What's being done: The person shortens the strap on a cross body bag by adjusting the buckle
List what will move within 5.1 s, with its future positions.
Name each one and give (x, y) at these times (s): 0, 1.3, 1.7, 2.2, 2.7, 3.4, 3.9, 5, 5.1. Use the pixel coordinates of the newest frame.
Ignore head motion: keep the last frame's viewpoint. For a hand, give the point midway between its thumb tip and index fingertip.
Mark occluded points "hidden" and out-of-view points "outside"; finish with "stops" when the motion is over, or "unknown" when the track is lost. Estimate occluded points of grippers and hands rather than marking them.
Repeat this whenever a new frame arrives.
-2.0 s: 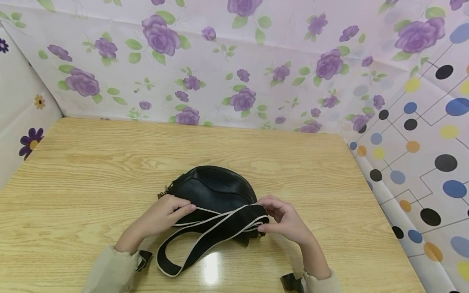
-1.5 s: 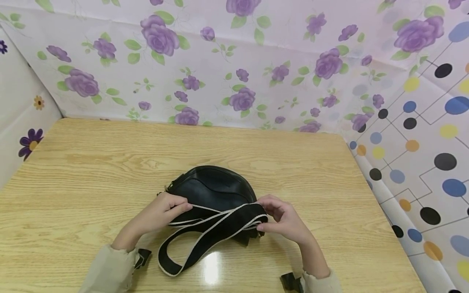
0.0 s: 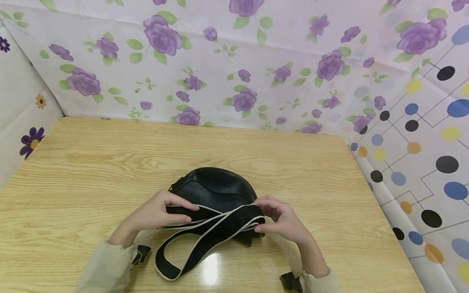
left hand: (193, 213) (192, 201) (193, 207) (195, 213) (199, 205) (198, 216) (187, 218) (181, 209) (184, 205)
right hand: (251, 216) (250, 214) (253, 212) (254, 213) (254, 213) (253, 213) (254, 213) (260, 209) (260, 209)

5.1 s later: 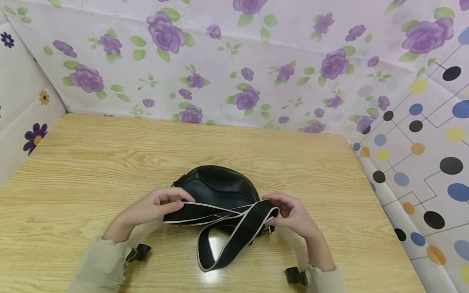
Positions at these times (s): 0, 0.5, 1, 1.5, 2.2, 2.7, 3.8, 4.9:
left hand: (186, 203) (181, 201) (187, 207) (179, 219) (206, 206) (206, 210) (194, 208) (186, 208)

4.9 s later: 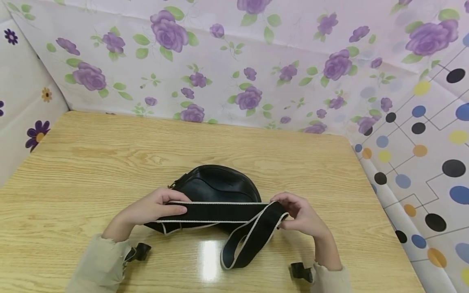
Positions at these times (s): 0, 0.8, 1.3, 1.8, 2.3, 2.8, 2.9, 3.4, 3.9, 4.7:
left hand: (187, 208) (184, 210) (195, 204) (208, 202) (225, 200) (220, 206) (219, 206) (210, 204) (196, 203) (182, 204)

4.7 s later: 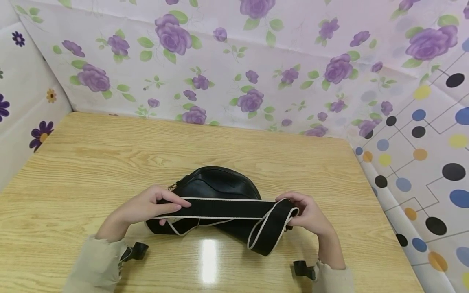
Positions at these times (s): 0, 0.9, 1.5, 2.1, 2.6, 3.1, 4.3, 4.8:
left hand: (184, 205) (164, 206) (160, 209) (190, 220) (219, 214) (231, 220) (215, 220) (199, 218)

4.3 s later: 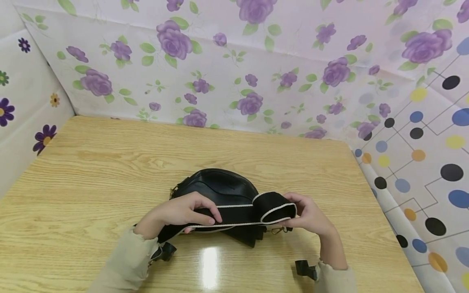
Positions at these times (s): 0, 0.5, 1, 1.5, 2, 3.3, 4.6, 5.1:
left hand: (215, 221) (199, 219) (182, 220) (168, 219) (155, 218) (136, 220) (225, 204) (255, 204)

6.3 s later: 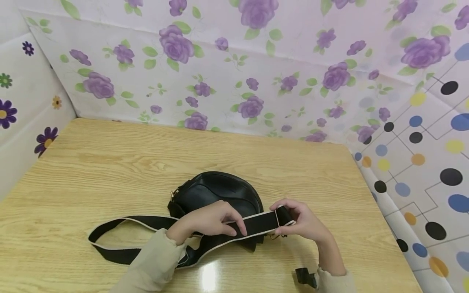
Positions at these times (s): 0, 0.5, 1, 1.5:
left hand: (238, 232) (225, 235) (214, 235) (201, 245)
right hand: (270, 218) (272, 220) (274, 226) (270, 236)

